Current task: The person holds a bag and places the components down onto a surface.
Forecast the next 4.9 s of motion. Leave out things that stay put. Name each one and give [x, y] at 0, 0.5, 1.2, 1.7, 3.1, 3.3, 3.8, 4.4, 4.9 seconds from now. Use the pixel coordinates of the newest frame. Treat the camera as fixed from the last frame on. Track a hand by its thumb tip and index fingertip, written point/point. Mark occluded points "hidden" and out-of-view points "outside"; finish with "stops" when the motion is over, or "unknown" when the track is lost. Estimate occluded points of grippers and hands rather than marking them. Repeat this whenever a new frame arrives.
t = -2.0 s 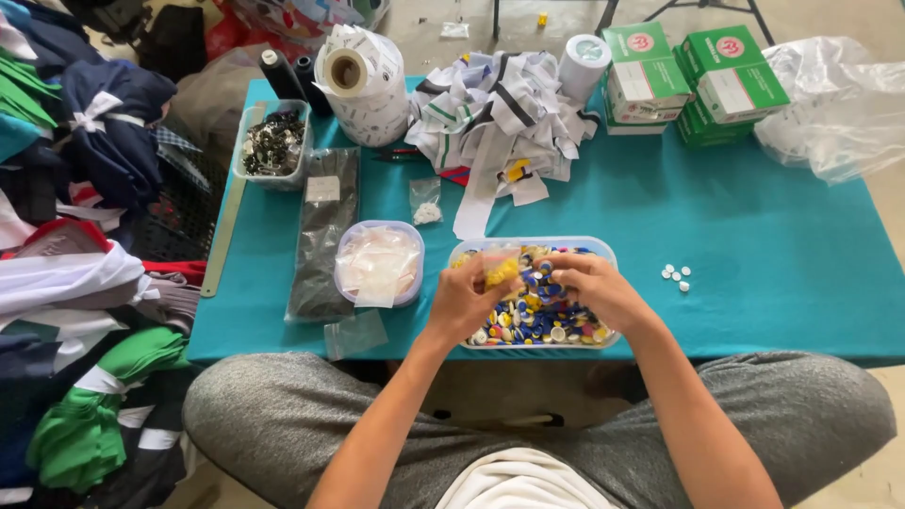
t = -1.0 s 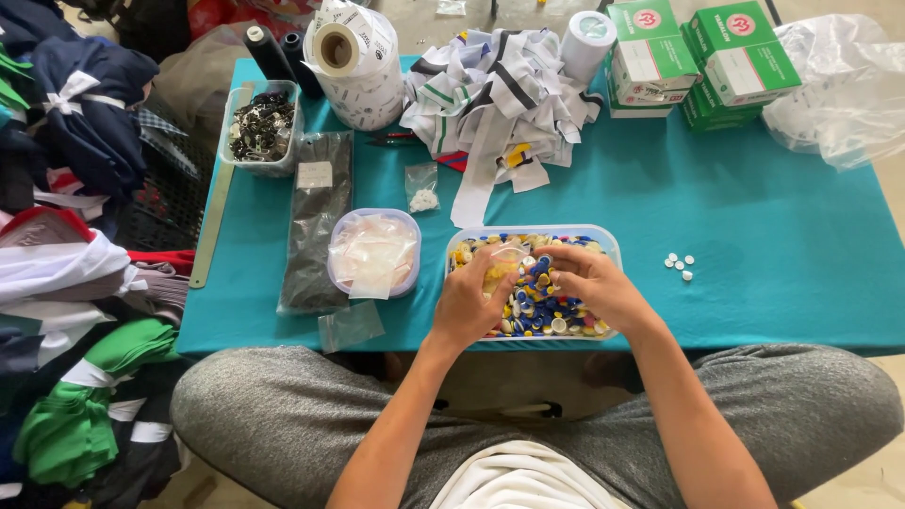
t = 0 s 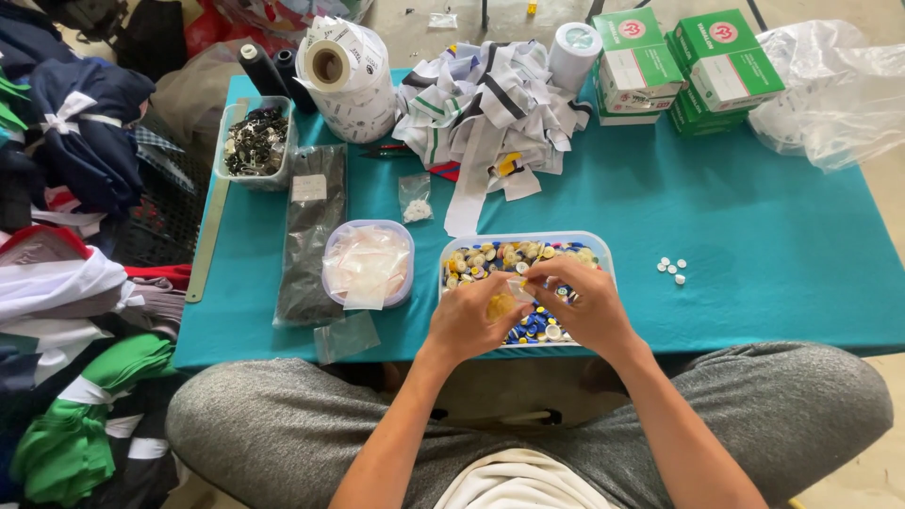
small clear plastic bag of yellow buttons: [503, 298] [499, 282] stops
left hand: [526, 310]/[518, 285] [525, 298]/[511, 265] [512, 286]/[494, 282] [521, 290]/[502, 251] [518, 285]/[504, 262] stops
right hand: [530, 286]/[522, 276] [537, 309]/[533, 286] [557, 272]/[537, 257] [550, 280]/[531, 266] [519, 299]/[515, 271] [514, 303]/[513, 287] [550, 259]/[534, 252] [543, 279]/[530, 253] [543, 269]/[533, 257]

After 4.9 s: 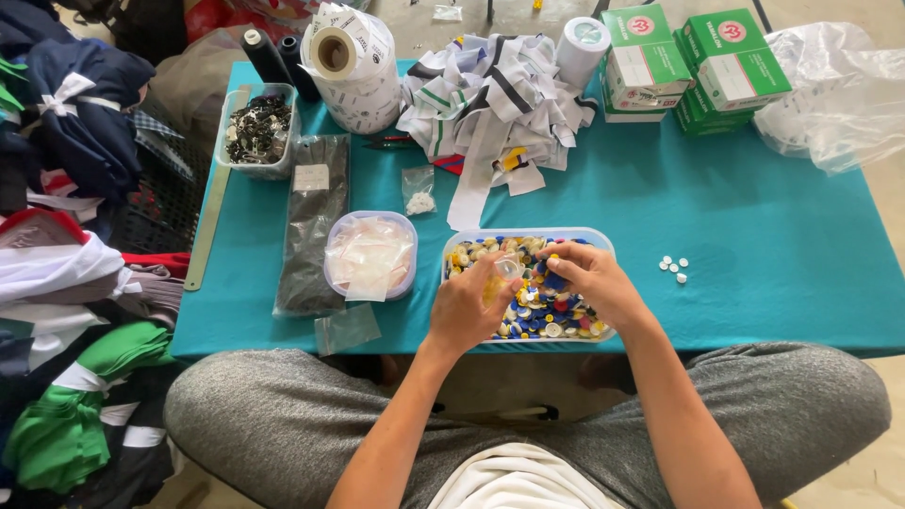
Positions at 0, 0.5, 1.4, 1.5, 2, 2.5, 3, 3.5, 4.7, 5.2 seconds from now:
right hand: [549, 264]/[539, 252] [537, 281]/[522, 267] [548, 268]/[534, 256] [548, 267]/[533, 255] [536, 305]/[522, 284] [500, 315]/[524, 291] [535, 280]/[521, 269] [543, 273]/[530, 249] [546, 281]/[535, 270] [546, 272]/[535, 263]

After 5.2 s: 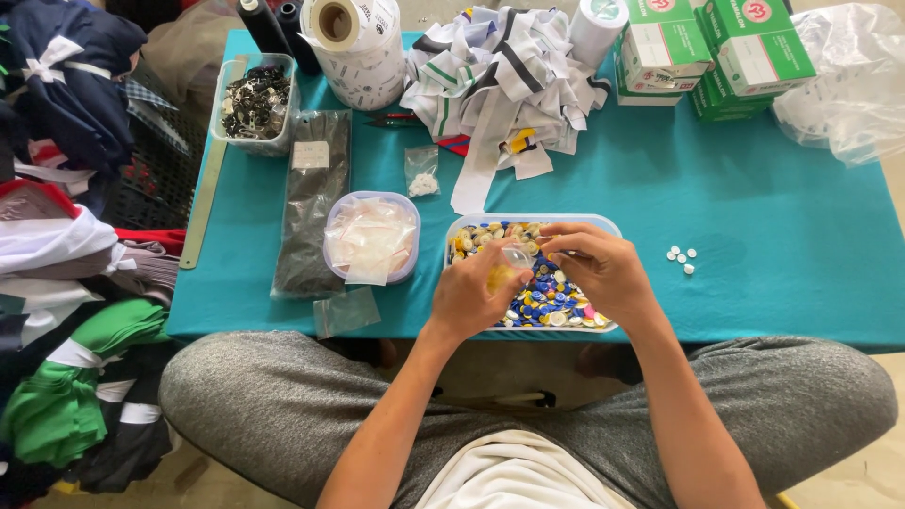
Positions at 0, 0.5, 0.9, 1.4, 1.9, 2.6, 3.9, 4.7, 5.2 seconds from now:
small clear plastic bag of yellow buttons: [506, 269] [512, 273] [498, 249] [494, 246] [494, 247] [491, 258] stops
left hand: [530, 273]/[519, 245] [532, 288]/[528, 253] [515, 264]/[505, 237] [516, 264]/[495, 240] [512, 257]/[495, 253] [525, 264]/[503, 234] stops
right hand: [553, 259]/[543, 250] [544, 250]/[544, 241] [545, 258]/[540, 248] [526, 273]/[524, 270] [526, 275]/[524, 268] [522, 280]/[521, 271] [533, 266]/[532, 261] [533, 263]/[529, 259] [526, 268]/[525, 259]

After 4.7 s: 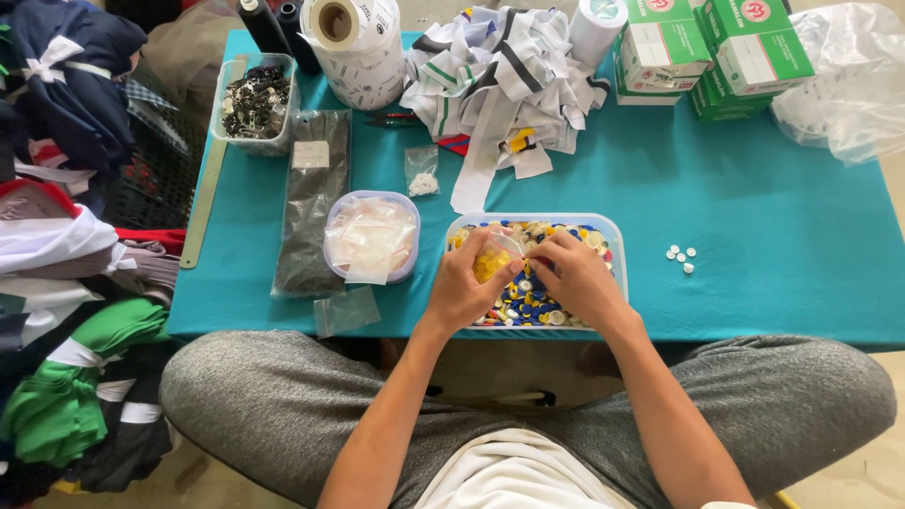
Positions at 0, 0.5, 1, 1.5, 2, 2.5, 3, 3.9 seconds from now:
small clear plastic bag of yellow buttons: [495, 259] [494, 258] [497, 260] [497, 261] [499, 262] [510, 266] [522, 262] [517, 258]
left hand: [524, 264]/[508, 230] [525, 263]/[509, 231] [525, 264]/[510, 233] [528, 264]/[511, 235] [531, 269]/[518, 237] [536, 276]/[532, 248] [538, 286]/[533, 253] [530, 275]/[526, 255]
right hand: [533, 262]/[529, 258] [527, 268]/[525, 258] [525, 257]/[530, 258] [519, 258]/[531, 254] [529, 258]/[532, 248] [552, 242]/[545, 229] [555, 252]/[541, 238] [569, 242]/[563, 225]

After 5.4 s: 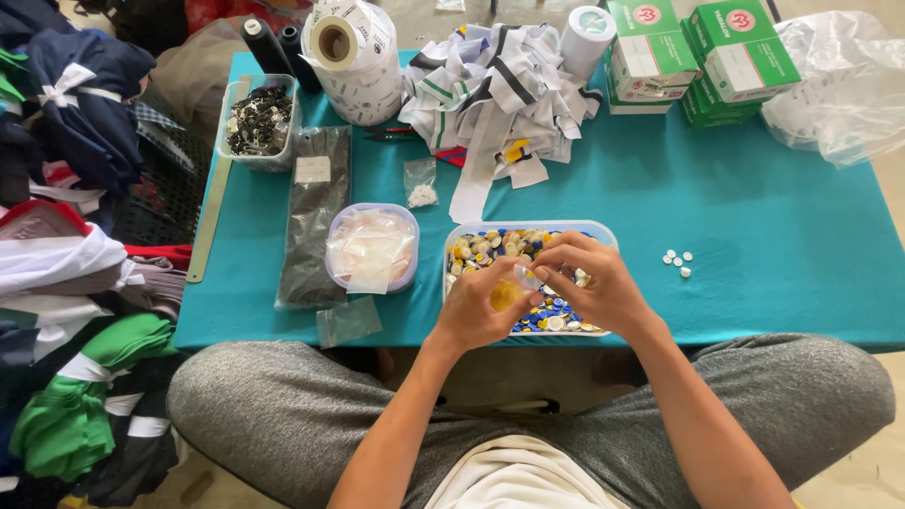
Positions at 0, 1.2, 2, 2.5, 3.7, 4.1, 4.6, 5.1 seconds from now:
small clear plastic bag of yellow buttons: [512, 287] [519, 272] [517, 272] [522, 276] [487, 258] stops
left hand: [541, 299]/[532, 270] [537, 295]/[527, 270] [536, 287]/[532, 275] [542, 297]/[536, 280] [516, 259]/[494, 257] [506, 262]/[493, 254] stops
right hand: [538, 270]/[531, 266] [549, 263]/[537, 265] [549, 266]/[537, 262] [555, 259]/[538, 254] [508, 309]/[510, 277] [527, 270]/[515, 254] [545, 277]/[526, 249] [559, 270]/[544, 256]

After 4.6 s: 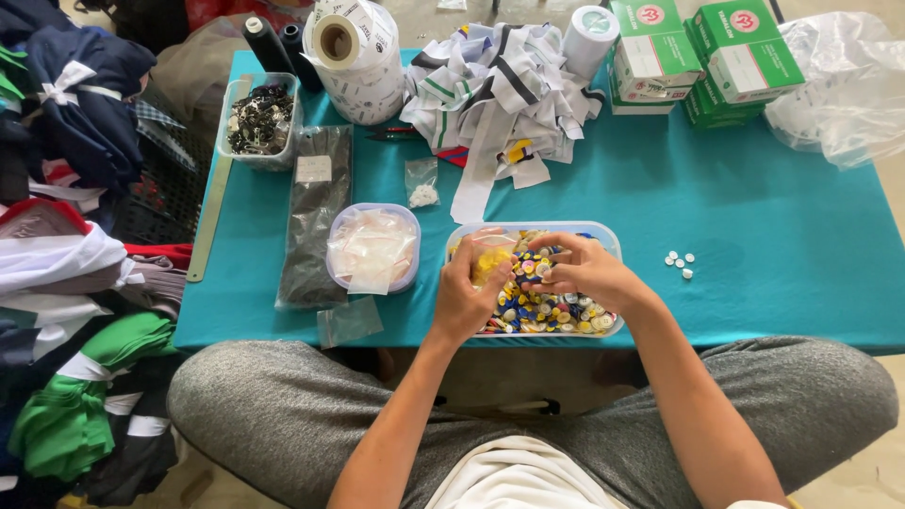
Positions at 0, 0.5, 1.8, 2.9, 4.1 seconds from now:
small clear plastic bag of yellow buttons: [489, 257] [491, 256] [498, 276] [492, 268] [501, 263]
left hand: [511, 260]/[497, 244] [513, 260]/[499, 246] [532, 278]/[513, 246] [530, 268]/[505, 252] [524, 263]/[516, 252]
right hand: [547, 275]/[528, 247] [562, 268]/[546, 254] [561, 265]/[554, 264] [545, 271]/[538, 258] [549, 256]/[547, 245]

